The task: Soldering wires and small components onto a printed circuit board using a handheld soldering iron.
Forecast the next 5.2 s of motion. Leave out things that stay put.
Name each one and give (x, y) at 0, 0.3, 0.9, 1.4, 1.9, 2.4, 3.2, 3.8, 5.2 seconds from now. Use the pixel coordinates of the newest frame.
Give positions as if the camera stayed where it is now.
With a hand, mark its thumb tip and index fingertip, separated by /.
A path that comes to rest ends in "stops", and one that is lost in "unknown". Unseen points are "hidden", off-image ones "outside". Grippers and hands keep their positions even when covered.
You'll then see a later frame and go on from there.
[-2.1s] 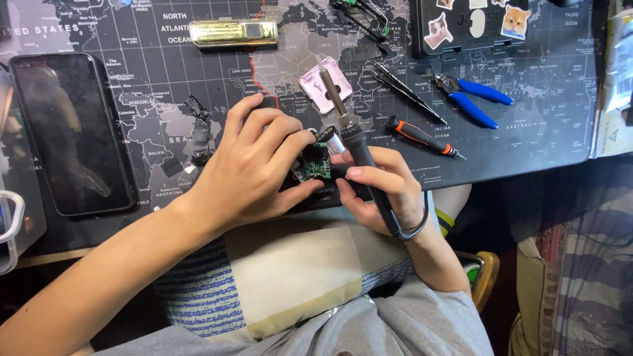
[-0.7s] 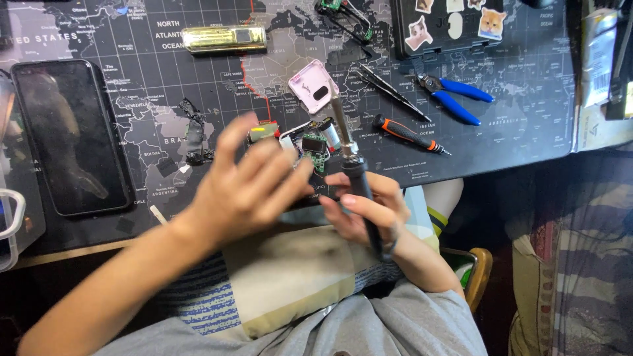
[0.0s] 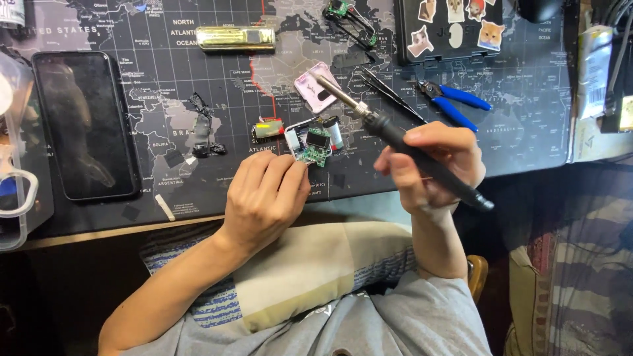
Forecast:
black soldering iron: (398, 139) (414, 142) (428, 141) (425, 136) (416, 132) (411, 125) (404, 123) (400, 124) (389, 138)
left hand: (302, 165)/(301, 164) (311, 165)/(304, 161) (294, 163)/(296, 165) (294, 170)/(301, 166) (297, 171)/(306, 168) (299, 171)/(306, 168) (300, 173)/(307, 169) (299, 172)/(308, 170) (337, 203)/(335, 210)
right hand: (396, 151)/(413, 139) (441, 143)/(439, 135) (444, 116)/(442, 123) (440, 106)/(434, 121) (424, 110)/(413, 125) (415, 104)/(402, 118) (407, 102)/(396, 119) (405, 103)/(393, 121) (338, 171)/(369, 159)

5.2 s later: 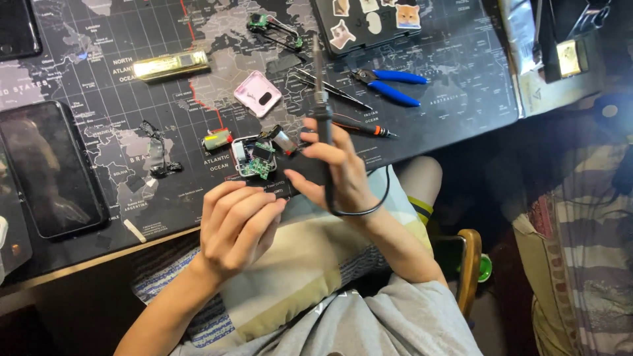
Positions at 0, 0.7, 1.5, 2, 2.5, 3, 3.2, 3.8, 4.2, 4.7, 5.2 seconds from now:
black soldering iron: (324, 129) (308, 116) (279, 96) (271, 89) (251, 89) (234, 92) (234, 94) (240, 108) (234, 134) (245, 125) (287, 113)
green circuit board in white case: (255, 158) (255, 158) (255, 158) (255, 158) (255, 158) (255, 158) (255, 158) (244, 150) (247, 150) (250, 151) (254, 152)
silver battery with orange tape: (284, 142) (270, 132) (255, 132) (246, 128) (234, 130) (227, 139) (224, 143) (222, 143) (222, 142) (225, 144) (229, 149)
left hand: (282, 196)/(282, 203) (250, 172)/(267, 179) (220, 131)/(236, 135) (210, 130)/(229, 128) (208, 125)/(217, 128) (200, 139)/(201, 141) (208, 137)/(203, 141) (216, 147)/(215, 153) (217, 149)/(215, 155) (215, 149)/(215, 155) (212, 144)/(211, 153)
right hand: (288, 169)/(308, 151) (277, 143)/(288, 140) (244, 136)/(258, 127) (236, 133)/(251, 122) (228, 131)/(237, 118) (212, 138)/(218, 127) (213, 139)/(219, 126) (221, 144)/(221, 131) (220, 150)/(219, 167) (229, 155)/(226, 159) (313, 131)/(300, 112)

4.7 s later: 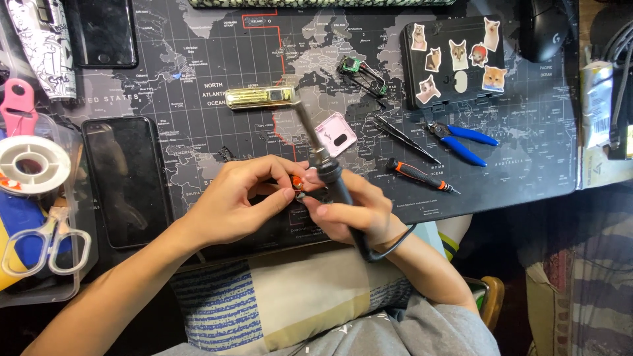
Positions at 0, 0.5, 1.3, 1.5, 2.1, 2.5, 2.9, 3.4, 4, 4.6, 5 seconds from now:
black soldering iron: (332, 178) (386, 183) (394, 204) (393, 201) (397, 205) (401, 206) (405, 202) (404, 204) stops
silver battery with orange tape: (298, 182) (299, 184) (306, 175) (307, 173) (309, 171) (316, 166) (322, 162) stops
left hand: (293, 191)/(290, 195) (292, 186)/(287, 194) (301, 178)/(294, 186) (299, 180)/(293, 185) (303, 177)/(291, 187) (308, 171)/(300, 178) (314, 166)/(305, 175) (314, 166)/(307, 173) stops
right hand: (308, 201)/(314, 213) (415, 211)/(397, 183) (399, 219)/(409, 204) (401, 214)/(411, 200) (408, 208)/(416, 204) (412, 209)/(417, 204) (415, 202)/(420, 199) (408, 202)/(417, 202) stops

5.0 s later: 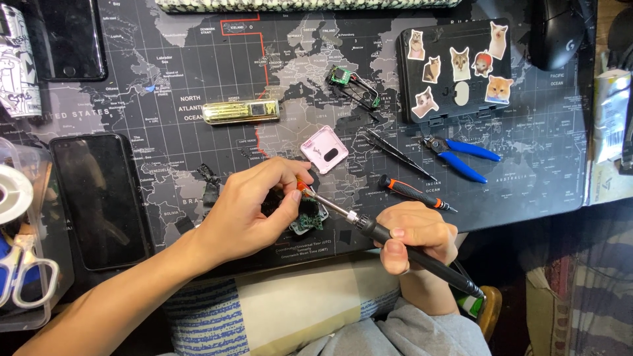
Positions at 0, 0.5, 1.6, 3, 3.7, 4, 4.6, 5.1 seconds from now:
black soldering iron: (387, 236) (386, 237) (388, 239) (409, 228) (413, 227) (412, 226) (420, 222) (418, 221)
left hand: (296, 193)/(290, 199) (295, 194)/(288, 200) (296, 195)/(289, 203) (294, 194)/(274, 193) (146, 262)/(119, 282) (140, 243)/(105, 269) (255, 152)/(265, 163) (280, 151)/(276, 159)
right hand: (394, 237)/(402, 235) (392, 237)/(402, 236) (390, 237)/(400, 238) (433, 244)/(445, 236) (437, 245)/(447, 234) (438, 250)/(448, 237) (437, 242)/(449, 233) (434, 240)/(438, 230)

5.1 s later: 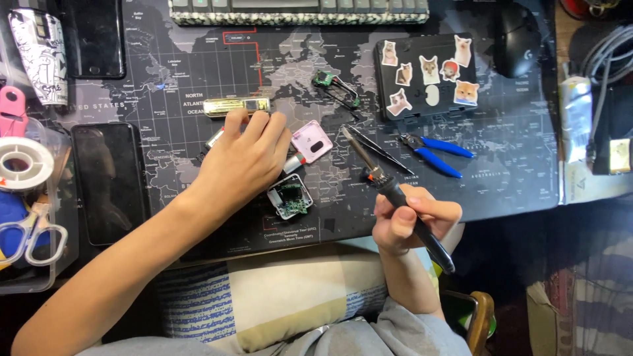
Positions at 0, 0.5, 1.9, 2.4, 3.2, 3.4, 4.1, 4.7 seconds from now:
black soldering iron: (395, 196) (399, 187) (384, 161) (387, 159) (333, 153) (318, 147) (329, 149) (349, 157)
silver battery with orange tape: (294, 163) hidden (298, 158) (300, 157) (288, 166) (288, 163) (295, 171) (305, 176)
left hand: (272, 134)/(269, 142) (311, 155)/(304, 164) (299, 166)/(287, 158) (299, 165)/(288, 160) (284, 173)/(292, 166) (283, 175)/(286, 166) (289, 177)/(294, 173) (299, 185)/(296, 178)
right hand: (408, 210)/(414, 205) (411, 202)/(419, 195) (368, 178)/(372, 171) (368, 176)/(376, 171) (313, 179)/(324, 158) (303, 176)/(307, 156) (293, 181)/(314, 165) (305, 188)/(342, 177)

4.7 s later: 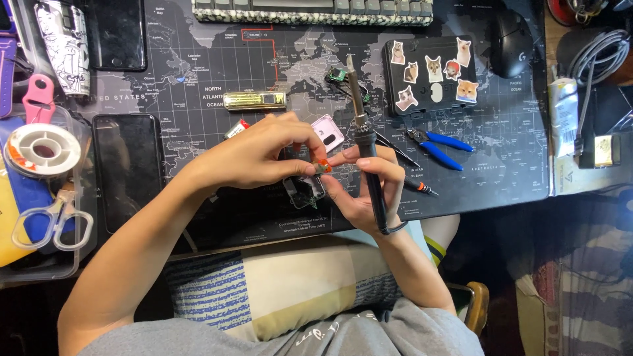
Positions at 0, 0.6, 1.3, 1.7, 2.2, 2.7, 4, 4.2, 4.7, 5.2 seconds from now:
black soldering iron: (367, 146) (363, 146) (361, 145) (360, 145) (358, 153) (358, 151) (360, 149) (357, 148) (352, 152) (344, 148)
battery with yellow mark and red end: (236, 130) (236, 130) hidden hidden (248, 125) (242, 132) stops
left hand: (318, 173)/(315, 167) (320, 174)/(327, 149) (246, 137)/(254, 138) (264, 135)/(261, 140) (289, 163)/(280, 162) (300, 177)/(294, 182) outside (308, 183)/(306, 187) (312, 164)/(308, 167) (311, 166)/(310, 167)
right hand: (323, 177)/(362, 165) (323, 180)/(361, 162) (325, 180)/(358, 165) (324, 178)/(355, 160) (320, 179)/(350, 165) (324, 177)/(354, 165) (327, 179)/(356, 163) (326, 177)/(352, 161) (321, 175)/(344, 159) (320, 172)/(337, 160)

